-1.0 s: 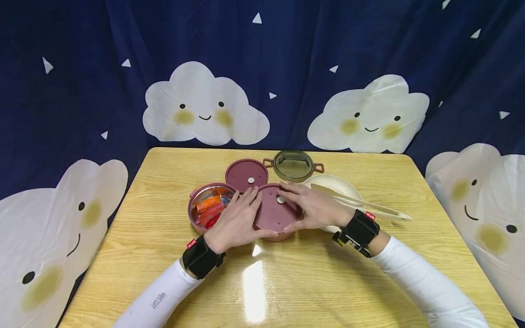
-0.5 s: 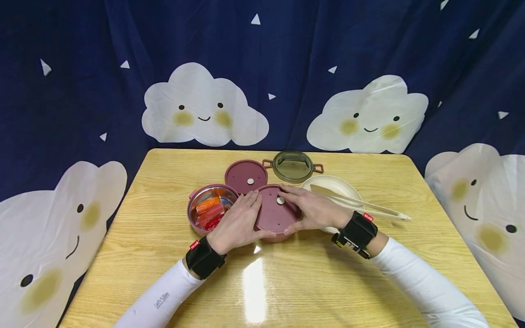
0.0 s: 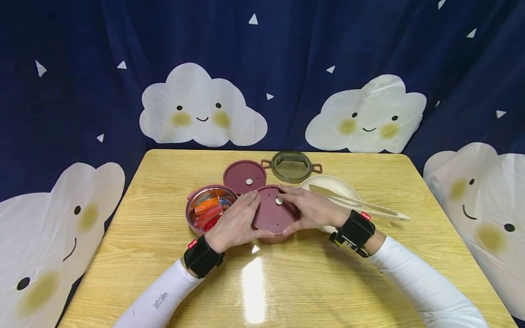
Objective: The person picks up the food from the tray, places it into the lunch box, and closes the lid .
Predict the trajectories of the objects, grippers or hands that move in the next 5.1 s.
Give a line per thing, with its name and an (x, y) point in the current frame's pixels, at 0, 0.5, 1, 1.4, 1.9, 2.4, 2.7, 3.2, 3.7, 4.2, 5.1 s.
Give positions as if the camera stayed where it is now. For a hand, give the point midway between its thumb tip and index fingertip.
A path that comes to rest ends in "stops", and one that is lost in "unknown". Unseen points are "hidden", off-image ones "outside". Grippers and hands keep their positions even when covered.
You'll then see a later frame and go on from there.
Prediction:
maroon round lid with white valve: (244, 177) (244, 177) (244, 177) (244, 177) (244, 177) (244, 177) (244, 177) (245, 177) (245, 177) (243, 171) (240, 157)
left hand: (269, 214) (269, 215) (266, 213) (239, 201) (197, 190) (190, 198) (191, 203) (192, 206) stops
right hand: (282, 215) (281, 216) (281, 212) (275, 192) (264, 167) (253, 159) (248, 160) (253, 164) (253, 162) (256, 157) (259, 148)

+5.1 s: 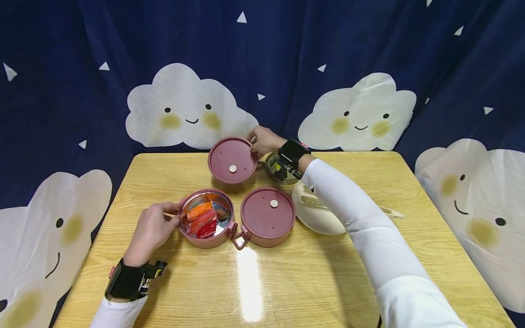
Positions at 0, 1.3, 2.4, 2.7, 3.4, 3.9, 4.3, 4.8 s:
maroon round lid with white valve: (232, 160) (221, 206) (206, 213) stops
left hand: (184, 213) (186, 205) (186, 208) (186, 208) (185, 209) (184, 208) (187, 206) (202, 215)
right hand: (251, 149) (239, 190) (227, 198) (226, 195) (225, 198) (225, 199) (223, 194) (214, 208)

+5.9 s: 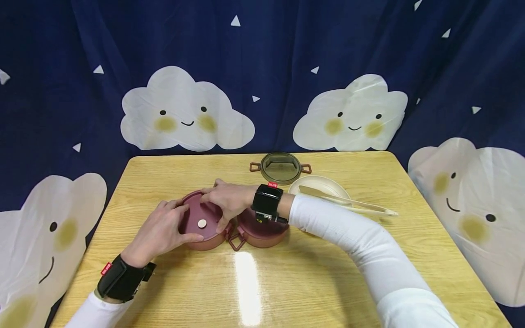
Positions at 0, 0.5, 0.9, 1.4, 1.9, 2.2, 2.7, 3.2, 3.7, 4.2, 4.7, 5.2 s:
maroon round lid with white valve: (202, 216) (202, 216) (202, 216) (201, 216) (200, 216) (192, 218) (181, 221) (176, 225) (175, 226) (175, 223) (176, 214) (188, 206)
maroon steel-lined lunch box tier with side clips: (203, 224) (203, 224) (203, 224) (203, 224) (200, 224) (193, 226) (182, 229) (177, 233) (176, 235) (176, 233) (178, 224) (190, 216)
left hand: (200, 222) (200, 226) (201, 221) (190, 205) (186, 204) (179, 207) (168, 211) (160, 214) (158, 216) (156, 213) (155, 205) (165, 194)
right hand: (210, 218) (212, 220) (211, 218) (210, 217) (208, 217) (206, 211) (208, 226) (205, 228) (203, 226) (206, 220) (205, 207) (216, 196)

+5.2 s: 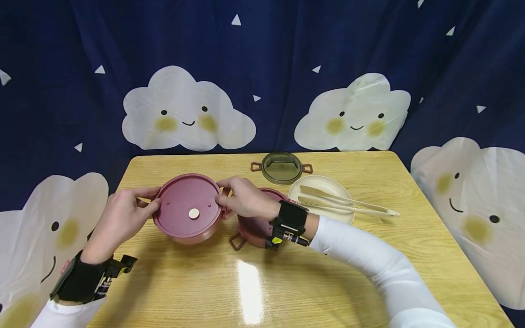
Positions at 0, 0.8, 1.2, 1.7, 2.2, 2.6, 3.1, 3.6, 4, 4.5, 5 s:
maroon round lid with white valve: (188, 206) (229, 194) (247, 197) (263, 199) (267, 201) (267, 201) (267, 201) (267, 201) (266, 201) (266, 201) (263, 204)
maroon steel-lined lunch box tier with side clips: (189, 216) (230, 205) (247, 208) (263, 210) (266, 212) (266, 212) (266, 212) (266, 212) (266, 213) (266, 213) (263, 216)
maroon lidded lunch box tier with brown latches: (264, 220) (264, 220) (264, 220) (264, 220) (264, 220) (264, 220) (264, 220) (264, 220) (264, 220) (265, 234) (263, 236)
left hand: (165, 194) (205, 185) (224, 189) (241, 195) (248, 199) (248, 199) (247, 199) (242, 199) stops
right hand: (216, 196) (255, 181) (271, 182) (285, 183) (286, 185) (285, 185) (285, 185) (285, 185) (284, 187) (284, 191) (282, 194)

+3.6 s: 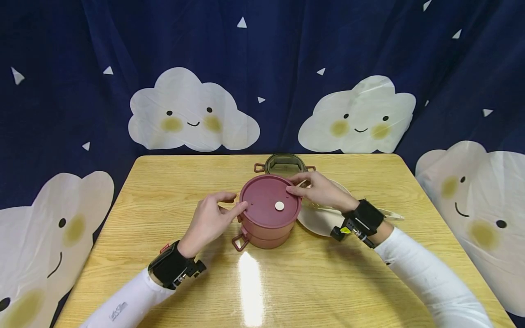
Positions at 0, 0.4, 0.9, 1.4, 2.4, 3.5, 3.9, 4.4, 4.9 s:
maroon round lid with white valve: (270, 201) (270, 202) (269, 202) (266, 205) (254, 209) stops
maroon steel-lined lunch box tier with side clips: (269, 213) (269, 214) (269, 213) (266, 217) (254, 221) stops
maroon lidded lunch box tier with brown latches: (267, 231) (267, 231) (268, 233) (265, 235) (255, 241) stops
left hand: (245, 200) (245, 201) (250, 204) (246, 204) (235, 196) (232, 195) (233, 195) (231, 197) (229, 201)
right hand: (288, 186) (287, 189) (287, 192) (285, 196) (281, 210) (285, 215) (285, 215) (285, 210) (284, 203)

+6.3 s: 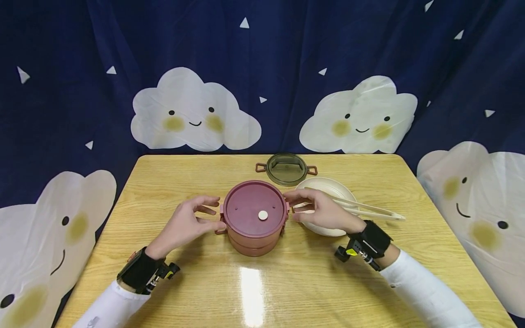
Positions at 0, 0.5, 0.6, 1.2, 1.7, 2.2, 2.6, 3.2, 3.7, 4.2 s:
left hand: (226, 212) (230, 220) (230, 219) (229, 216) (225, 215) (223, 218) (226, 221) (229, 225) (230, 227) (226, 209)
right hand: (288, 206) (282, 218) (282, 218) (282, 220) (287, 220) (291, 222) (288, 225) (282, 229) (284, 228) (290, 210)

